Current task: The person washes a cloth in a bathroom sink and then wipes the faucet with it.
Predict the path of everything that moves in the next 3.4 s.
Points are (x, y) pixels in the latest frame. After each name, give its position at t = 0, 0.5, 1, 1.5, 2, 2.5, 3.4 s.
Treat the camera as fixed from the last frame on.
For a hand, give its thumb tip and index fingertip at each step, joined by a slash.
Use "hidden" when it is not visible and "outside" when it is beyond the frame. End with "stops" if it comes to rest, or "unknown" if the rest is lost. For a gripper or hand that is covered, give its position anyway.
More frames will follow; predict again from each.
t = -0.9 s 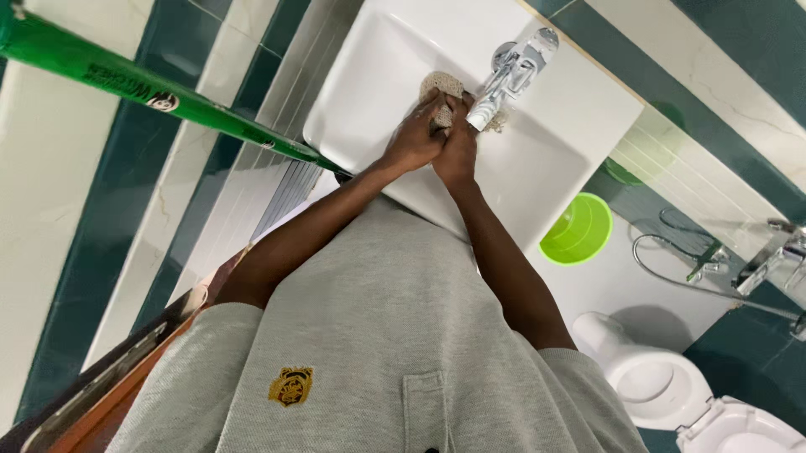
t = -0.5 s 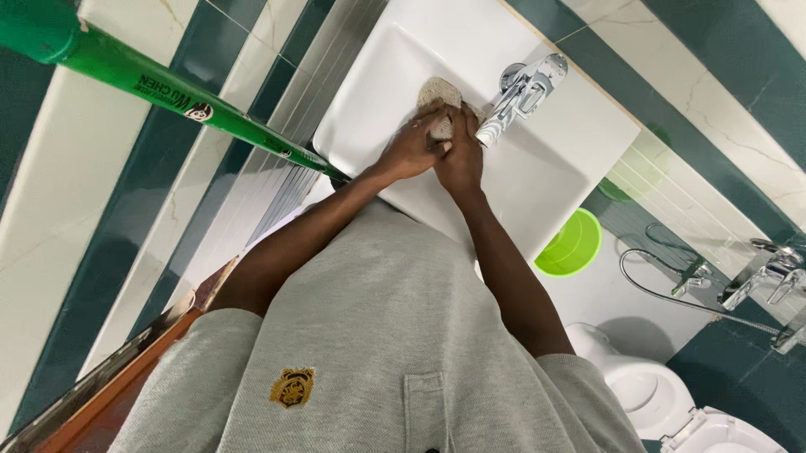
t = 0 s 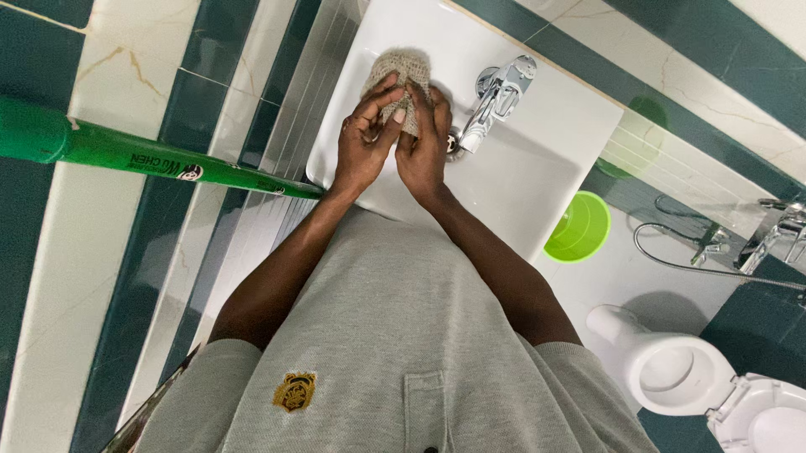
beige knitted cloth: (401, 83) (446, 34) (439, 43) (389, 28) (354, 103) (352, 147) (411, 216)
left hand: (401, 118)/(402, 93) (429, 67)/(431, 35) (430, 86)/(422, 50) (396, 67)/(356, 40) (404, 155)/(347, 126) (409, 196)/(368, 180) (408, 252)/(401, 248)
right hand: (409, 128)/(413, 86) (389, 77)/(434, 35) (388, 90)/(425, 46) (361, 66)/(364, 40) (351, 149)/(350, 115) (361, 195)/(357, 165) (408, 257)/(400, 243)

